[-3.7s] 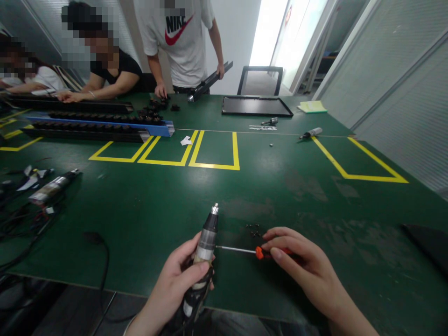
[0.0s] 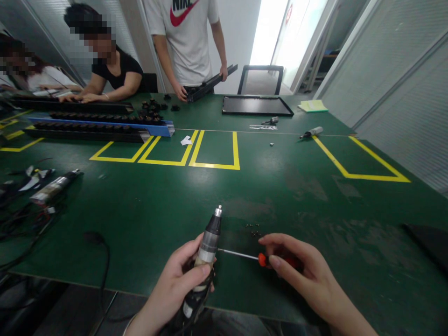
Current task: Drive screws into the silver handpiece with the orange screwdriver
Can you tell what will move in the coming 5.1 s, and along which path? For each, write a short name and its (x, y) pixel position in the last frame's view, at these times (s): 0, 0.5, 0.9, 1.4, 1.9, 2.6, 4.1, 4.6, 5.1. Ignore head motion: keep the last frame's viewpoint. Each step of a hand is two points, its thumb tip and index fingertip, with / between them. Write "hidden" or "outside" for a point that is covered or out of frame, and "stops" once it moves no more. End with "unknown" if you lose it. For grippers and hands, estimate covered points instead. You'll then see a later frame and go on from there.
right hand: (267, 254)/(257, 244) (264, 256)/(259, 248) (265, 266)/(259, 251) (261, 263)/(263, 261) (266, 253)/(258, 250) (266, 253)/(257, 248) (265, 254)/(254, 246) (266, 260)/(255, 247) (264, 263)/(256, 247)

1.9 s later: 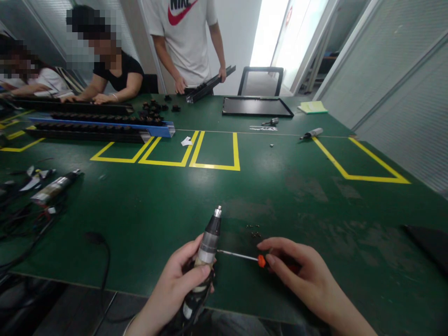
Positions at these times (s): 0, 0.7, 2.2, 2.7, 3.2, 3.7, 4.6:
right hand: (266, 255)/(258, 251) (266, 254)/(257, 249) (265, 255)/(254, 247) (266, 261)/(254, 248) (264, 264)/(256, 248) (272, 251)/(254, 245) (272, 268)/(272, 261)

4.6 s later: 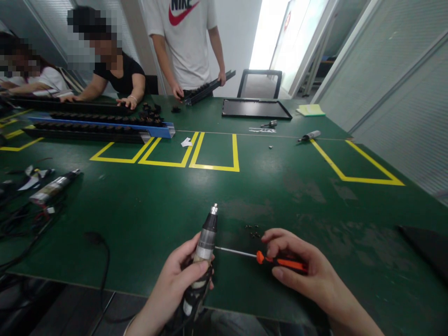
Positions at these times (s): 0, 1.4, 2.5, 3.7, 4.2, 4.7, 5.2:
right hand: (270, 267)/(270, 261) (264, 259)/(261, 234) (263, 246)/(273, 272) (262, 255)/(264, 255) (261, 252)/(260, 262) (267, 243)/(255, 251) (263, 258)/(264, 256)

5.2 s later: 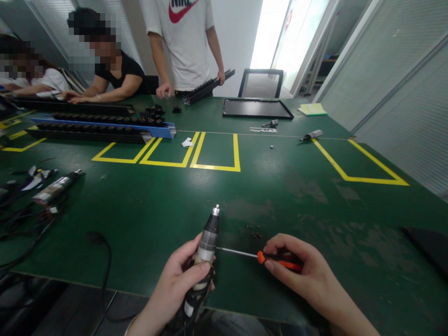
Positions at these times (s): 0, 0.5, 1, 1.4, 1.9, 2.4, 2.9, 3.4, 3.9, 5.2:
right hand: (264, 259)/(266, 256) (265, 251)/(262, 248) (266, 253)/(261, 252) (263, 253)/(266, 261) (260, 256)/(265, 269) (259, 253)/(261, 270) (259, 264)/(261, 265) (261, 257)/(261, 262) (265, 250)/(254, 250) (261, 264)/(260, 257)

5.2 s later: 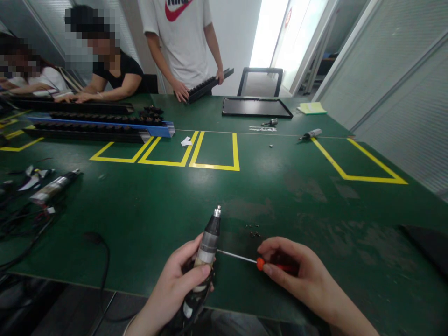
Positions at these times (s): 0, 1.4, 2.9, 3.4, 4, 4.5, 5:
right hand: (261, 263)/(259, 256) (263, 259)/(254, 254) (265, 257)/(252, 250) (264, 263)/(255, 245) (263, 264)/(254, 238) stops

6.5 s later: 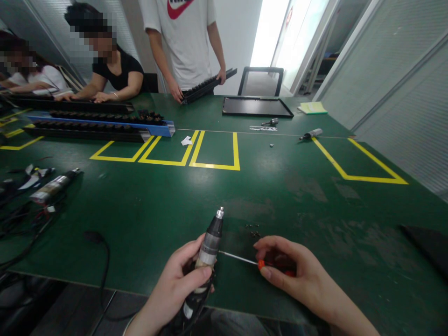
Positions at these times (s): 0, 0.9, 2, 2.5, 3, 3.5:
right hand: (259, 264)/(254, 250) (264, 252)/(251, 243) (265, 255)/(251, 244) (265, 261)/(254, 245) (263, 257)/(253, 245) (280, 275)/(265, 260)

